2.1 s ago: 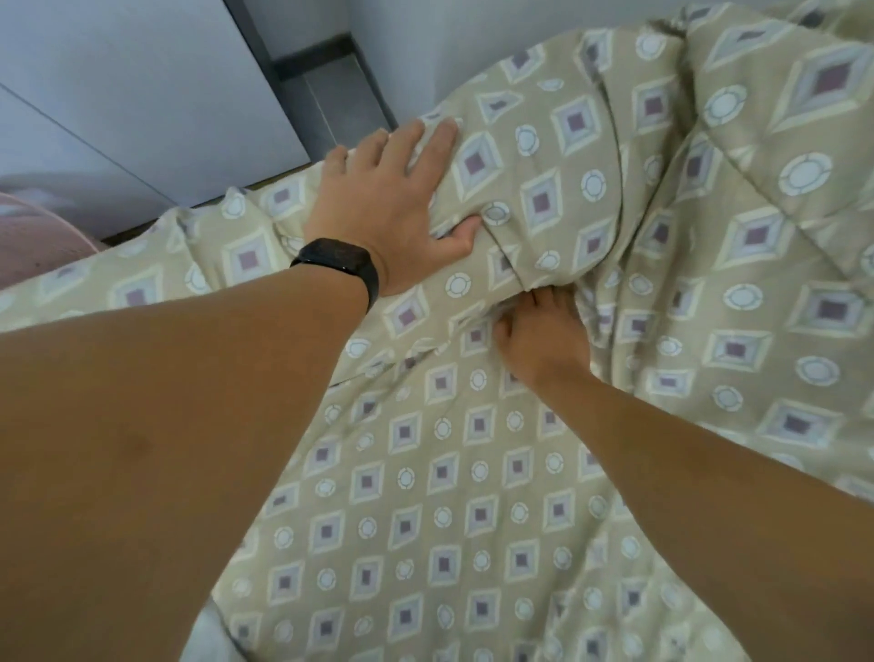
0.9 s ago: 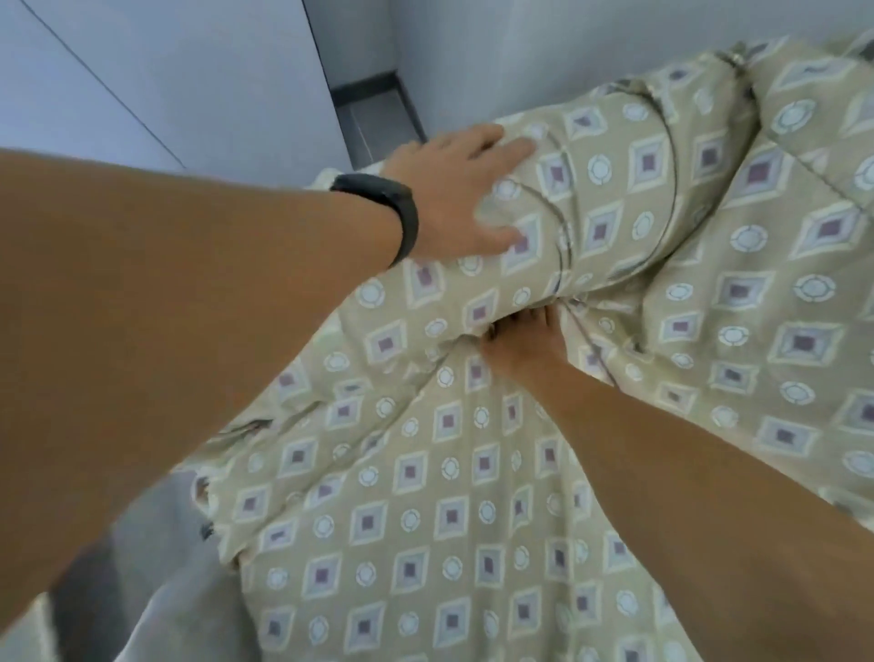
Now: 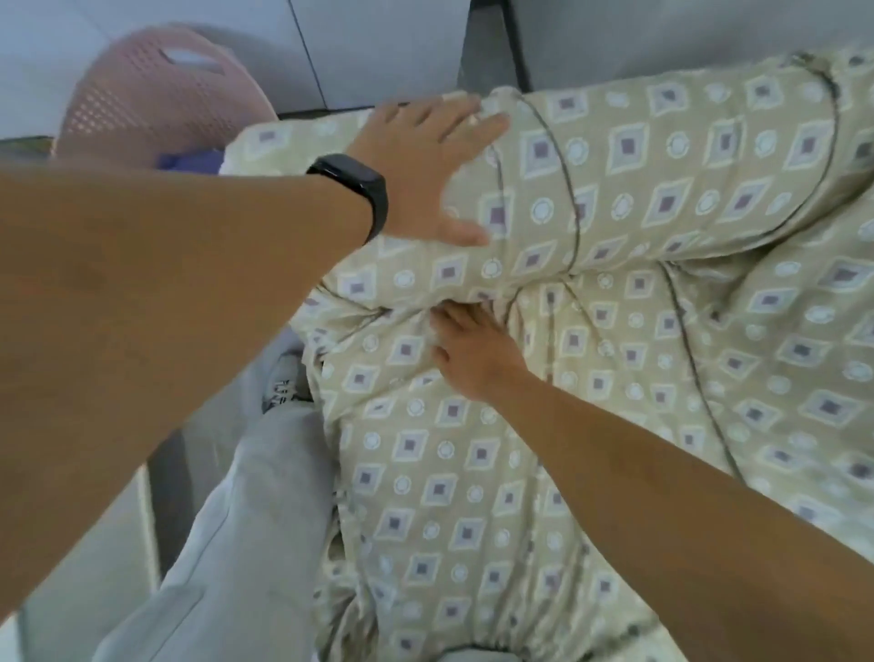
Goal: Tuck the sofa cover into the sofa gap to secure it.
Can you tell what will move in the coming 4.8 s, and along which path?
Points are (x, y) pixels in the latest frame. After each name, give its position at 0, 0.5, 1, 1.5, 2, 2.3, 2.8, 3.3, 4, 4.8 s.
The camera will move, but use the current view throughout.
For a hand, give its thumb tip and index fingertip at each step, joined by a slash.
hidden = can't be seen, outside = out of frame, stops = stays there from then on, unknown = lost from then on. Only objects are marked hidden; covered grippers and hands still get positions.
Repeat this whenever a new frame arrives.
beige diamond-patterned sofa cover: (601, 341) (567, 331) (560, 341) (701, 387) (735, 432) (736, 384) (712, 370) (732, 394) (767, 558) outside
left hand: (494, 228)/(502, 104) (416, 247)/(421, 125) (399, 251)/(380, 132) (503, 358)/(544, 299) (613, 454)/(642, 421) (669, 394)/(699, 364) (717, 345)/(685, 324) (681, 393)/(710, 370) (750, 541)/(771, 525) outside
right hand: (435, 343)/(436, 313) (411, 332)/(428, 298) (341, 344)/(359, 310) (534, 407)/(541, 375) (701, 471)/(722, 444) (721, 402)/(702, 414) (707, 405)/(710, 393) (709, 410)/(704, 399) outside outside

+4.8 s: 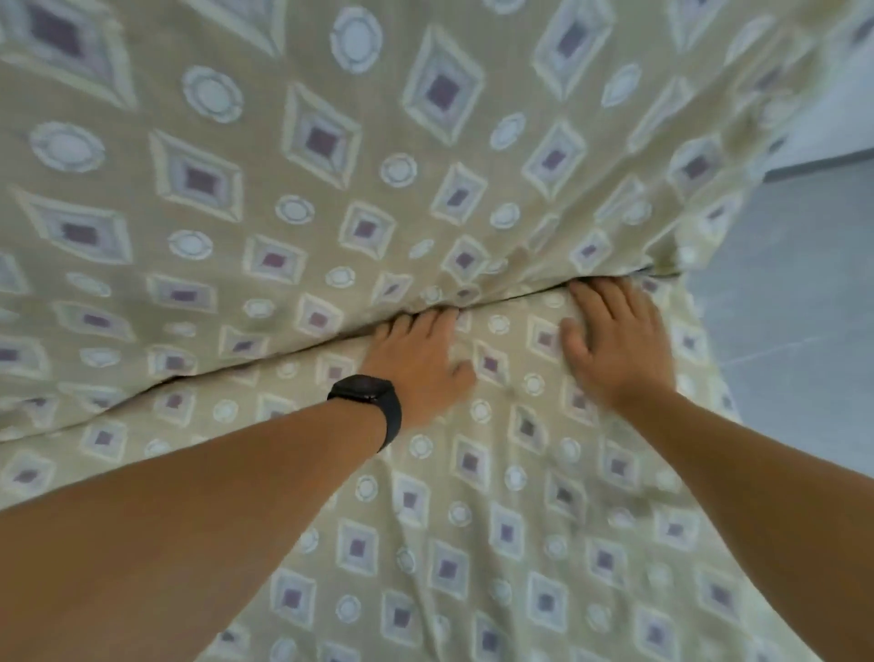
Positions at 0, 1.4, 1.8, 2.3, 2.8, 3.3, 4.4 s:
beige diamond-patterned sofa cover: (369, 307) (402, 275) (141, 337) (12, 344) outside outside outside
left hand: (469, 360)/(454, 306) (580, 321)/(604, 239) outside outside outside outside outside
right hand: (573, 322)/(582, 289) (706, 193)/(686, 142) outside outside outside outside outside

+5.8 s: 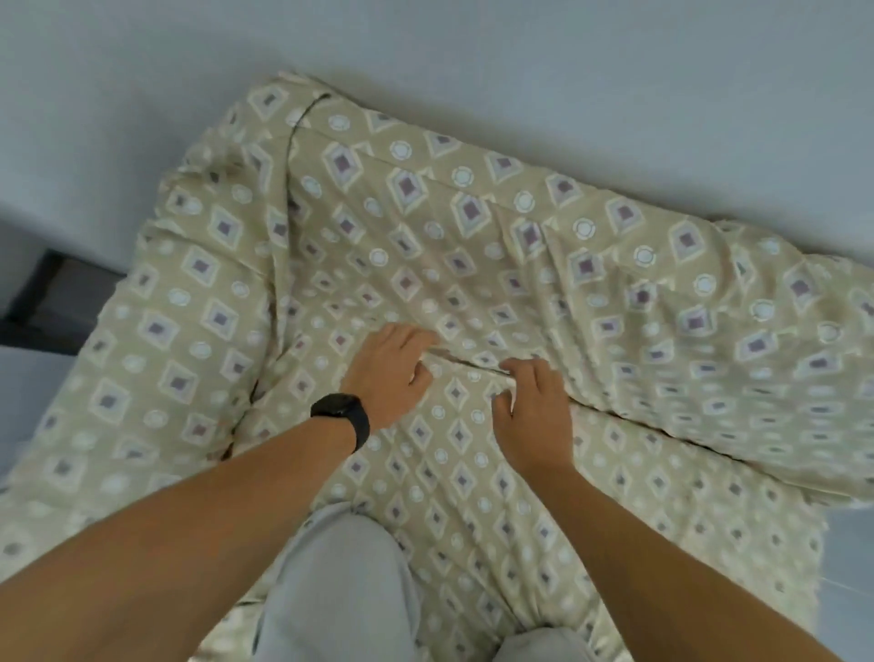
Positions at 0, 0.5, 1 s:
beige diamond-patterned sofa cover: (471, 375) (421, 343) (412, 333)
left hand: (419, 361)/(431, 336) (367, 368)/(377, 335) (373, 355)/(376, 329)
right hand: (508, 395)/(505, 368) (384, 375)/(394, 350) (382, 358)/(396, 337)

